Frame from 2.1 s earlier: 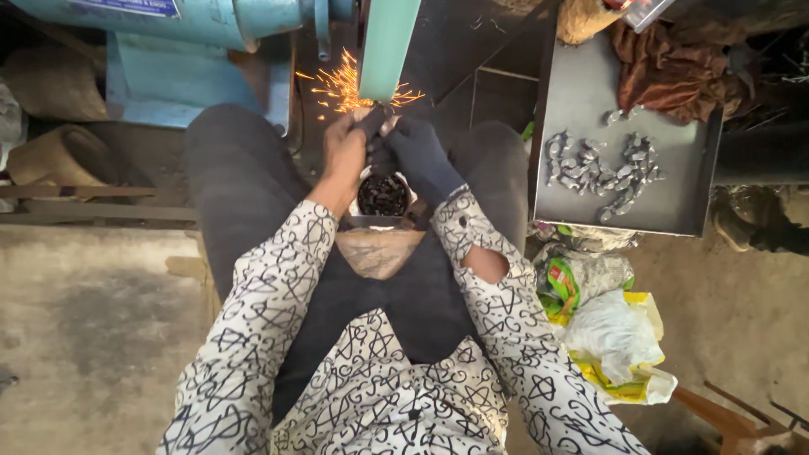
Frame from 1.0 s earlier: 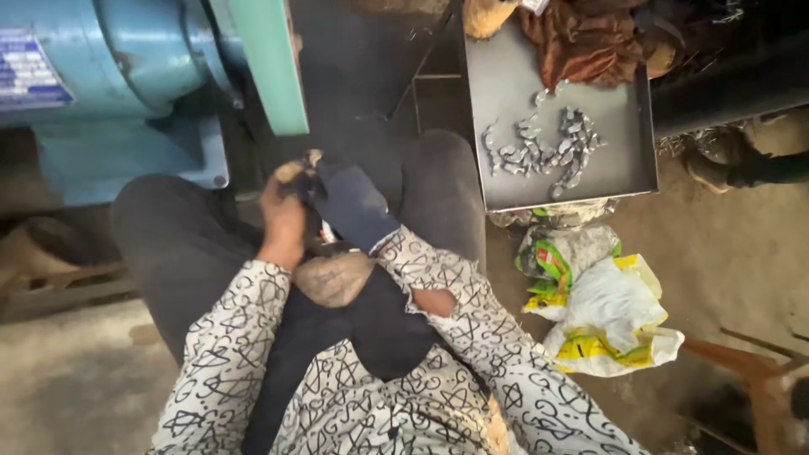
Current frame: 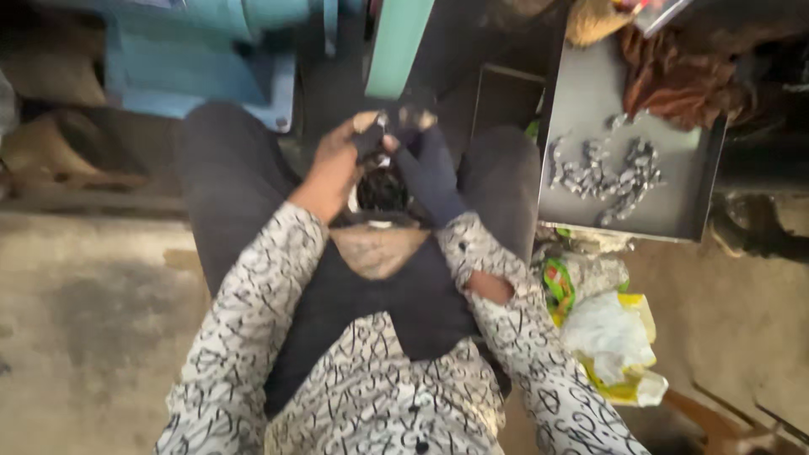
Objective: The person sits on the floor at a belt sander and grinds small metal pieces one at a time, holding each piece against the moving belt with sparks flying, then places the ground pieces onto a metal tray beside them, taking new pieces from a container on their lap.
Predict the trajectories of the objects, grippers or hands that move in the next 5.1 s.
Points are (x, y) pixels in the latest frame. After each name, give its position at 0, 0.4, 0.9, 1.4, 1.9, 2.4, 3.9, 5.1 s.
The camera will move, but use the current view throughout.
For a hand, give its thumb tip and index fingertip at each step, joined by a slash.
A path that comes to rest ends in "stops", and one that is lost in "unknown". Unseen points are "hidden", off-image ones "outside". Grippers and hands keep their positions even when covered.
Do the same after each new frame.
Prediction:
small metal piece: (382, 121) (396, 105) (384, 138) (406, 106) (384, 129) (379, 122) hidden hidden
small metal piece: (557, 149) (557, 149) (557, 149) (557, 149) (557, 149) (557, 149) (382, 150) (399, 106)
left hand: (371, 133)/(379, 124) (389, 139)/(397, 110) (369, 124)/(380, 119) (388, 147)/(400, 113) (378, 146)/(378, 115) (385, 131)/(396, 122) (371, 147)/(374, 119) (388, 132)/(398, 109)
right hand: (389, 148)/(393, 136) (408, 109)/(399, 109) (380, 152)/(388, 134) (426, 106)/(413, 111) (389, 148)/(400, 140) (387, 150)/(386, 148) (392, 151)/(385, 152) (408, 108)/(397, 112)

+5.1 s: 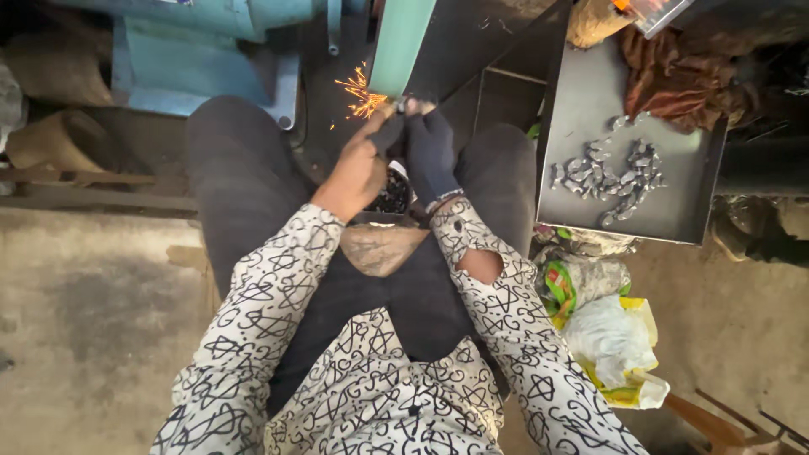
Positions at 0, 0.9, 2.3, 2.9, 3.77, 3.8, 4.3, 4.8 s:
small metal piece: (557, 174) (557, 174) (573, 153) (369, 146) (382, 121) (384, 124) (407, 104) (384, 121)
left hand: (390, 131)/(400, 107) (385, 125)/(398, 108) (387, 198)/(403, 158) (355, 128)/(360, 122) (374, 126)/(383, 119) (372, 129)/(382, 122) (403, 133)/(411, 111) (366, 139)/(375, 115)
right hand: (410, 106)/(399, 111) (410, 98)/(401, 104) (562, 158)/(574, 146) (385, 148)/(390, 137) (394, 134)/(396, 125) (396, 137)/(403, 122) (426, 104)/(410, 108) (390, 122)/(390, 120)

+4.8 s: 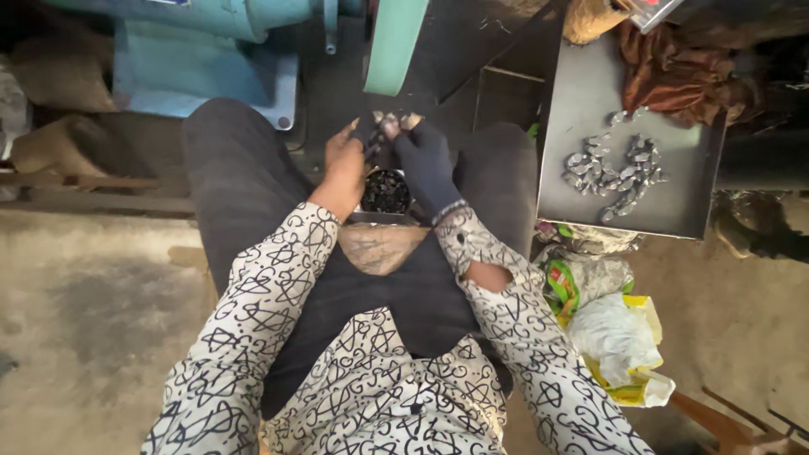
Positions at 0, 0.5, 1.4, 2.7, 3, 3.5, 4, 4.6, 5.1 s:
small metal piece: (638, 112) (638, 112) hidden (376, 145) (391, 107) (401, 106) (410, 105) (397, 101) (389, 100)
left hand: (365, 138)/(374, 114) (388, 142)/(391, 109) (387, 195)/(404, 161) (358, 134)/(366, 109) (380, 117)/(395, 119) (366, 133)/(378, 120) (396, 126)/(403, 106) (382, 122)/(392, 107) (384, 113)/(393, 108)
right hand: (388, 120)/(388, 118) (400, 135)/(402, 129) (635, 103)/(645, 95) (385, 149)/(376, 160) (396, 115)/(389, 110) (379, 152)/(378, 140) (414, 109)/(410, 116) (410, 94)/(402, 97) (393, 126)/(387, 135)

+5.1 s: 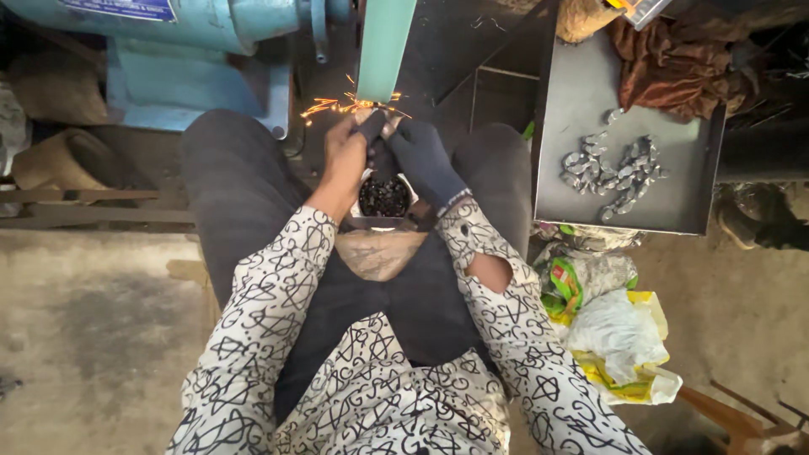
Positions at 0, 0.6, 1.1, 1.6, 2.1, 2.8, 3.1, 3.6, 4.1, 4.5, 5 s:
small metal piece: (613, 115) (513, 132) (412, 149) (379, 114) (373, 142) (383, 142) (382, 112) (377, 118) (409, 143) hidden hidden
small metal piece: hidden hidden (566, 133) (566, 133) (566, 133) (566, 133) (566, 133) (566, 133) (566, 133) (478, 135) (363, 138)
left hand: (376, 120)/(385, 114) (384, 198)/(394, 164) (374, 151)/(376, 124) (366, 129)/(380, 117) (365, 138)/(373, 129) (375, 134)/(381, 124) (381, 155)/(378, 110) (379, 133)/(383, 119) (383, 176)/(398, 130) (399, 155)/(411, 136) (358, 139)/(359, 120)
right hand: (385, 132)/(380, 141) (608, 92)/(655, 87) (399, 145)/(387, 147) (388, 135)/(378, 136) (380, 145)/(386, 132) (391, 138)/(386, 145) (392, 109)/(390, 116) (389, 139)/(384, 142) (479, 129)/(482, 109) (477, 120)/(491, 98) (373, 158)/(364, 169)

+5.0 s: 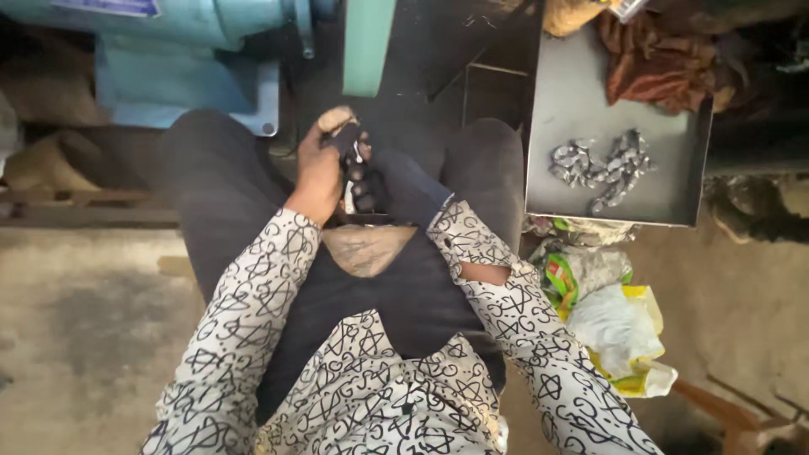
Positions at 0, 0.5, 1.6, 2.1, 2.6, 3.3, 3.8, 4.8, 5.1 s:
small metal piece: (353, 134) (370, 109) (370, 136) (382, 122) (367, 113) hidden hidden hidden hidden
small metal piece: hidden hidden hidden hidden hidden hidden (364, 144) (366, 108) (361, 122)
left hand: (347, 134)/(347, 115) (357, 114)/(371, 110) (354, 133)/(362, 115) (371, 142)/(376, 111) (362, 127)/(366, 120) (377, 192)/(393, 162) (338, 161)/(347, 133) (358, 111)/(371, 105) (350, 128)/(357, 117)
right hand: (361, 152)/(352, 163) (374, 111)/(368, 122) (368, 140)/(369, 134) (389, 128)/(387, 133) (368, 130)/(376, 139) (560, 99)/(564, 84) (369, 162)/(369, 148) (375, 115)/(363, 119) (369, 142)/(373, 130)

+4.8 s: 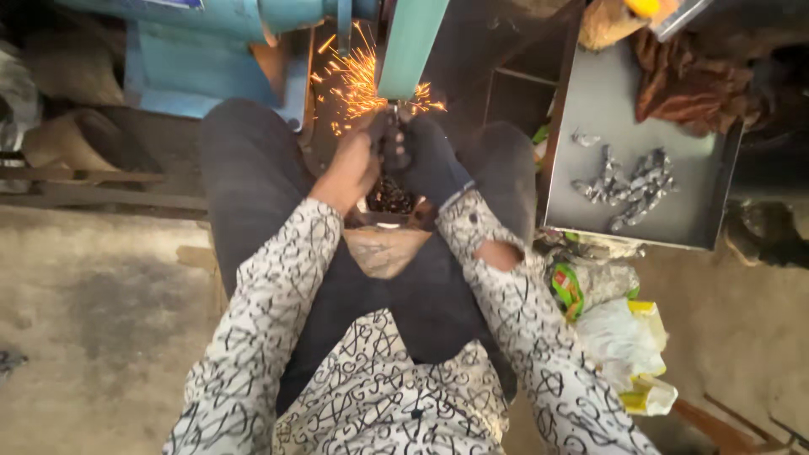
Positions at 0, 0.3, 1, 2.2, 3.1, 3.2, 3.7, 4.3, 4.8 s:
small metal piece: (587, 139) (587, 139) (587, 139) (587, 139) (569, 128) (543, 130) (400, 141) (397, 113) (389, 122)
left hand: (388, 114)/(401, 109) (378, 130)/(386, 120) (399, 145)/(410, 109) (389, 146)/(397, 113) (403, 187)/(417, 158) (405, 172)/(428, 141) (385, 135)/(394, 127) (382, 123)/(394, 126) (381, 130)/(390, 120)
right hand: (403, 119)/(390, 121) (395, 146)/(400, 133) (420, 110)/(411, 114) (404, 142)/(403, 135) (567, 134)/(570, 114) (519, 127)/(517, 103) (403, 150)/(399, 149) (408, 122)/(398, 136) (399, 142)/(403, 129)

